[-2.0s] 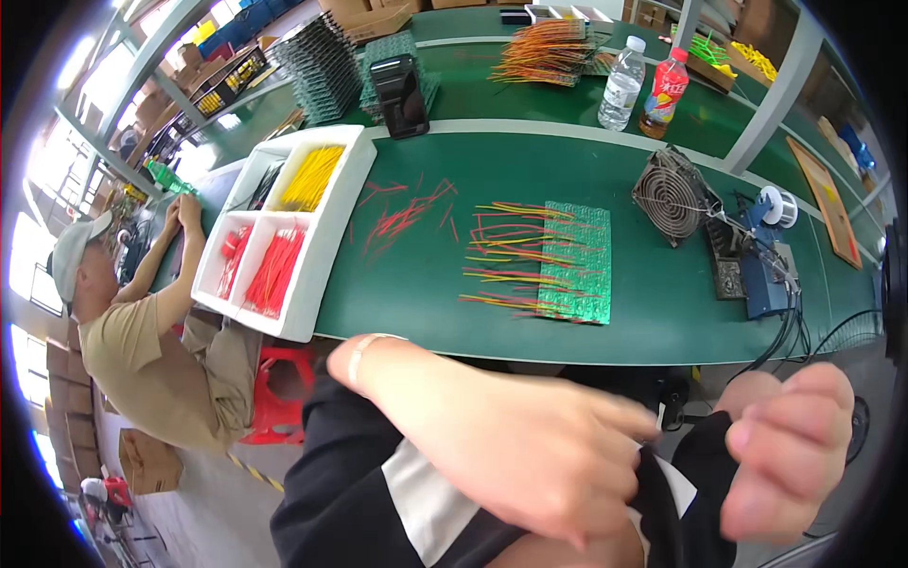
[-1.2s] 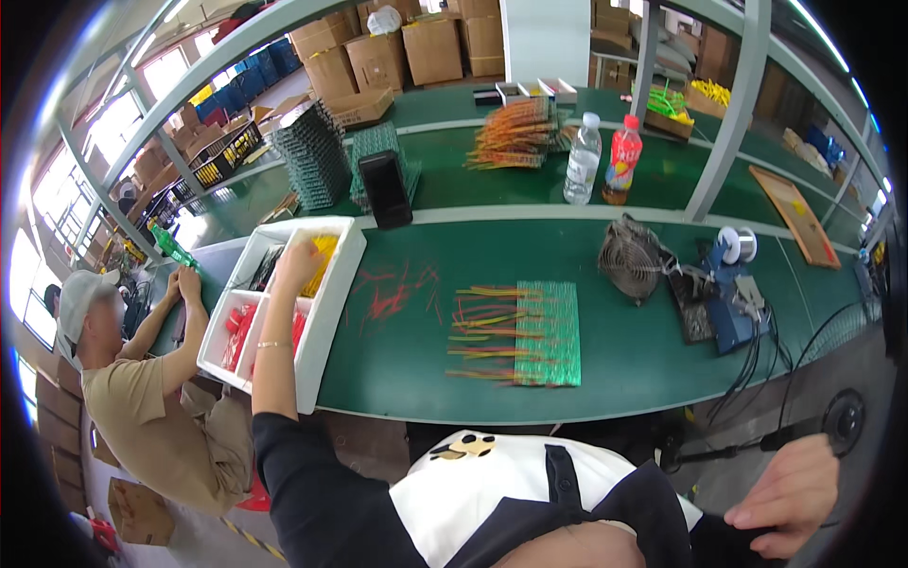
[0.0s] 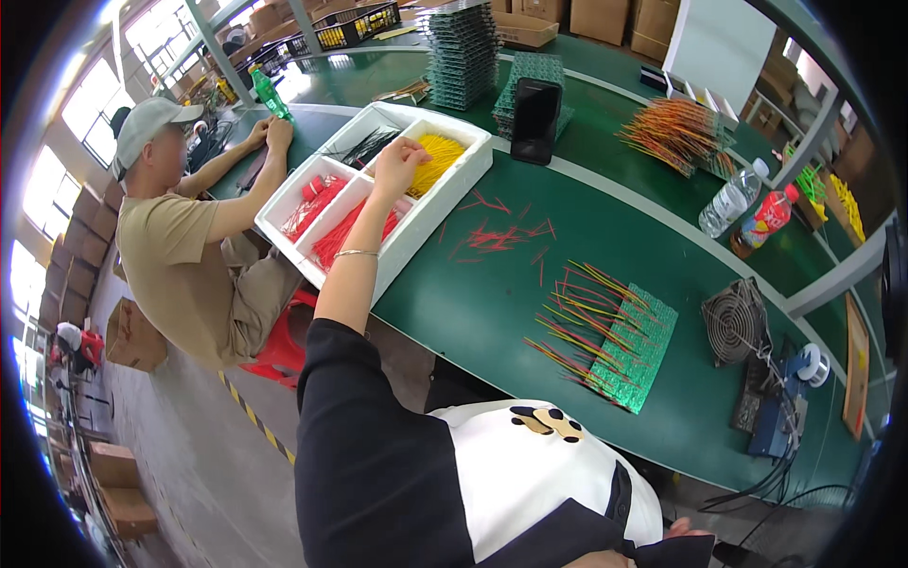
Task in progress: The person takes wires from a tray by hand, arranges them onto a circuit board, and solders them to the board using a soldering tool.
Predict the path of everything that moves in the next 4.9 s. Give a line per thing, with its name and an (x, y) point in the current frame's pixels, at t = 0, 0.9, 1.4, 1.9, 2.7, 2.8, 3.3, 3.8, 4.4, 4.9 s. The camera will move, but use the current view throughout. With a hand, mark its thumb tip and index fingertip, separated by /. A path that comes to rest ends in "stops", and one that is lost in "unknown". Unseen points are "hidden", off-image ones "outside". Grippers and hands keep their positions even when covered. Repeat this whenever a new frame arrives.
bunch of yellow wires: hidden hidden hidden (422, 155) (438, 150) (467, 176) (606, 230) (616, 252) (635, 280) (637, 300)
soldering iron with solder feed tube: (780, 389) (780, 389) (780, 389) (780, 389) (780, 389) (780, 389) (779, 394) (790, 418) (735, 397) (732, 392)
left hand: (419, 152)/(419, 150) (429, 166)/(424, 165) (422, 149)/(412, 148) (430, 163)/(422, 161) (434, 125)/(441, 124) (460, 144)/(467, 142) (618, 257)/(615, 257) (623, 274)/(617, 274) (638, 295)/(635, 288) (635, 302)/(634, 295)
right hand: (710, 488)/(702, 501) (710, 479)/(692, 500) (709, 531)/(704, 508) outside/(732, 560) (788, 454)/(772, 459) (792, 431)/(774, 438) (768, 382)/(768, 391) (792, 412)/(792, 414) (733, 387)/(732, 390) (728, 380)/(731, 388)

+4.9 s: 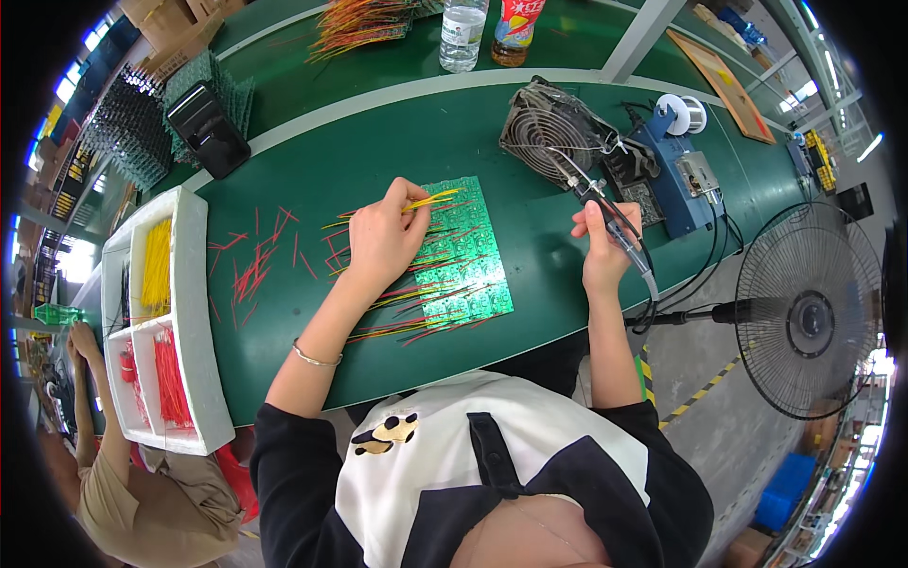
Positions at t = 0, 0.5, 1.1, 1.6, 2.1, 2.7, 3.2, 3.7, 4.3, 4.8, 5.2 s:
bunch of yellow wires: (423, 203) (424, 205) (409, 207) (402, 204) (404, 207) (396, 206) (395, 208) (396, 208) (395, 207) (396, 207) (346, 208)
soldering iron with solder feed tube: (606, 210) (582, 216) (593, 215) (606, 215) (571, 218) (545, 228) hidden hidden (541, 227) (597, 217) (594, 219)
left hand: (423, 207)/(415, 202) (426, 208)/(417, 206) (418, 212)/(407, 215) (417, 208)/(410, 210) (419, 209)/(412, 212) (413, 211)/(405, 215) (412, 213)/(405, 216) (412, 213)/(405, 216) (412, 212)/(406, 215) (409, 207)/(401, 210) (355, 208)/(347, 211)
right hand: (591, 202)/(601, 207) (571, 213)/(583, 217) (589, 210)/(591, 220) (605, 209)/(603, 217) (568, 215)/(575, 222) (540, 225)/(549, 226) unknown

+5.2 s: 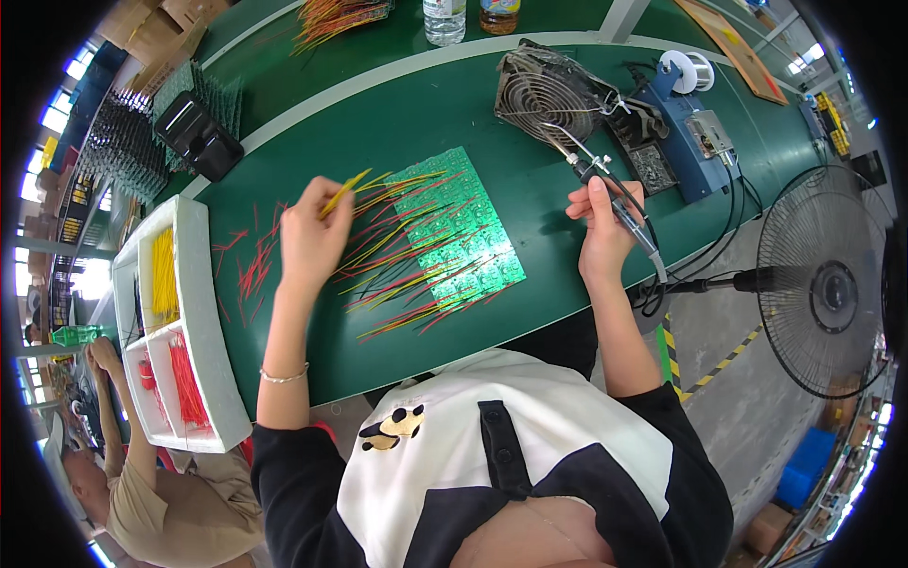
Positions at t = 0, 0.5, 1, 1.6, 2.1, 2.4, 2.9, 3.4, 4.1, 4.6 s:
bunch of yellow wires: (340, 195) (376, 173) (407, 178) (407, 174) (405, 182) (401, 181) (404, 181) (392, 179) (394, 181) (399, 183)
soldering iron with solder feed tube: (602, 185) (558, 189) (537, 194) (625, 201) (693, 231) (690, 228) (545, 191) (538, 195) stops
left hand: (349, 194)/(342, 198) (395, 188)/(382, 185) (415, 190)/(406, 186) (413, 186)/(406, 185) (413, 189)/(402, 190) (406, 188)/(397, 183) (420, 188)/(406, 187) stops
right hand: (596, 178)/(602, 186) (545, 181)/(555, 187) (530, 191)/(542, 196) (631, 196)/(631, 210) (694, 223)/(694, 239) (691, 220)/(691, 235) (537, 183)/(547, 191) (528, 189)/(542, 196) stops

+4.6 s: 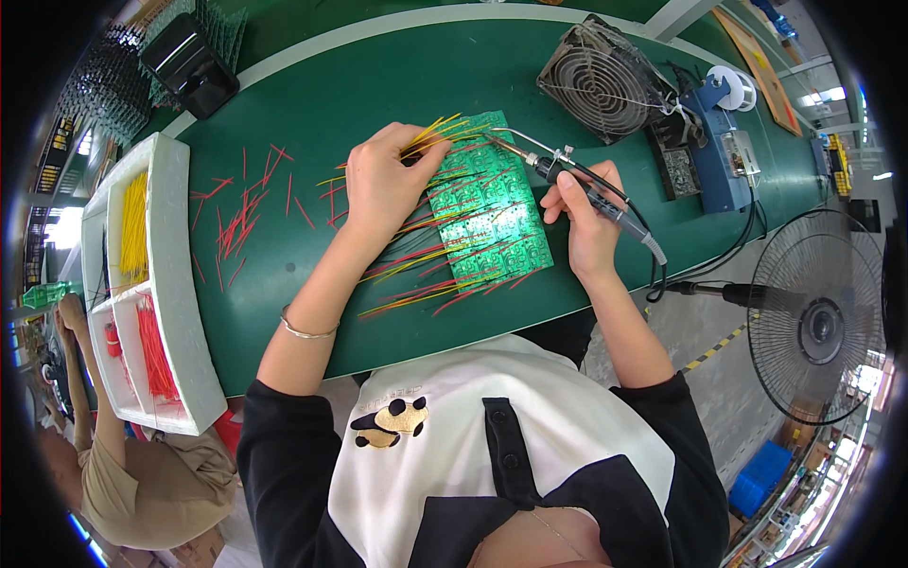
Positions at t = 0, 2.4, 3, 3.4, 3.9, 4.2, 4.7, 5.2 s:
bunch of yellow wires: (421, 139) (423, 141) (376, 113) (372, 166) (416, 173) (421, 160) (423, 165) (431, 169)
soldering iron with solder feed tube: (572, 180) (591, 185) (711, 247) (698, 258) (683, 243) (635, 183) (633, 183) (641, 181)
left hand: (442, 146)/(430, 140) (445, 149)/(430, 140) (401, 117)/(400, 117) (416, 154)/(414, 152) (437, 177)/(432, 173) (434, 167)/(428, 163) (437, 179)/(435, 172) (445, 177)/(436, 175)
right hand: (563, 174)/(575, 182) (588, 178)/(597, 187) (713, 242)/(712, 250) (693, 246)/(696, 259) (685, 241)/(686, 248) (630, 179)/(637, 186) stops

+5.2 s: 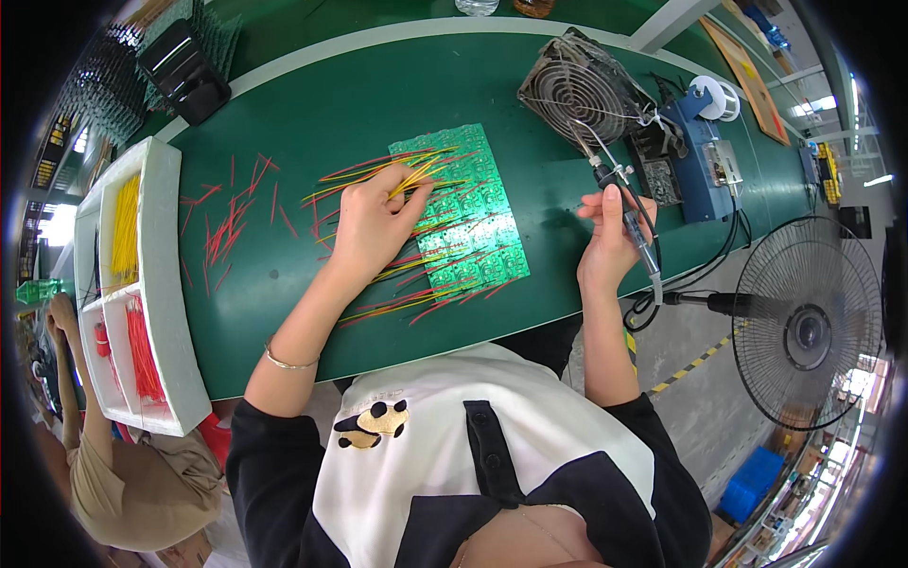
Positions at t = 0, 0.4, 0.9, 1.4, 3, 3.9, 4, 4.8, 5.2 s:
soldering iron with solder feed tube: (619, 192) (624, 194) (625, 198) (632, 198) (636, 203) (569, 214) (565, 220) (555, 226) (553, 224)
right hand: (613, 188)/(618, 193) (623, 191)/(622, 196) (626, 191)/(623, 199) (636, 194)/(627, 197) (631, 199)/(636, 205) (569, 212)/(578, 218) (566, 214)/(576, 221) (553, 222)/(568, 229) (551, 222)/(566, 230)

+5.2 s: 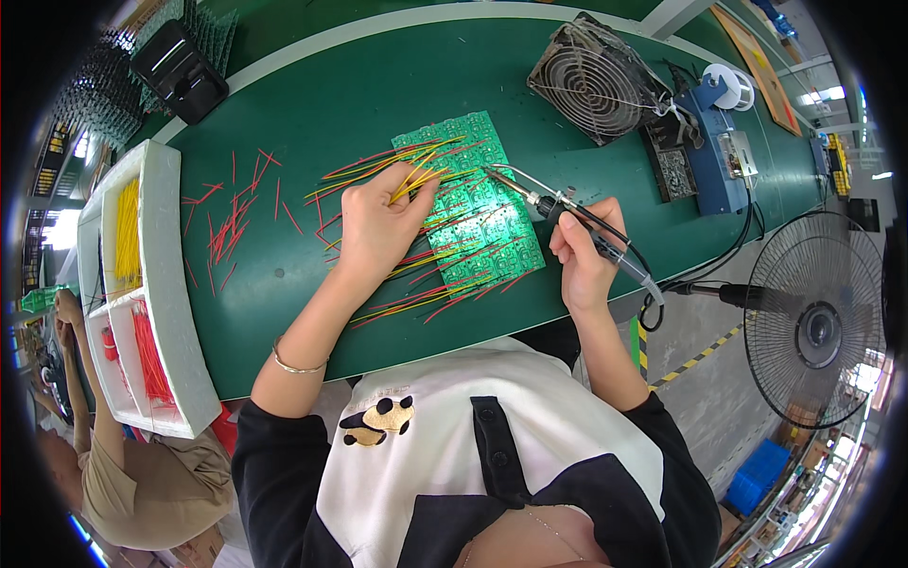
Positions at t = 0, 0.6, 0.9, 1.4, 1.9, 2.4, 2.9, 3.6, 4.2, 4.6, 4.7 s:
bunch of yellow wires: (414, 180) (412, 177) (412, 178) (413, 177) (413, 176) (415, 176) (374, 144) (426, 225) (420, 198) stops
soldering iron with solder feed tube: (566, 216) (586, 214) (569, 217) (568, 217) (575, 214) (572, 215) (615, 208) (638, 191) (631, 195) (580, 232) (581, 232)
left hand: (428, 186)/(426, 179) (431, 183)/(420, 187) (432, 183)/(420, 186) (432, 183)/(419, 188) (434, 183)/(424, 179) (432, 183)/(426, 177) (369, 151)/(379, 147) (434, 237)/(421, 218) (430, 192)/(424, 187) stops
right hand: (563, 214)/(579, 222) (582, 215)/(593, 225) (565, 215)/(578, 222) (566, 217)/(580, 222) (573, 212)/(585, 221) (572, 213)/(581, 221) (619, 205)/(621, 214) (637, 189)/(643, 198) (627, 195)/(635, 205) (579, 232)/(590, 237) (579, 233)/(590, 238)

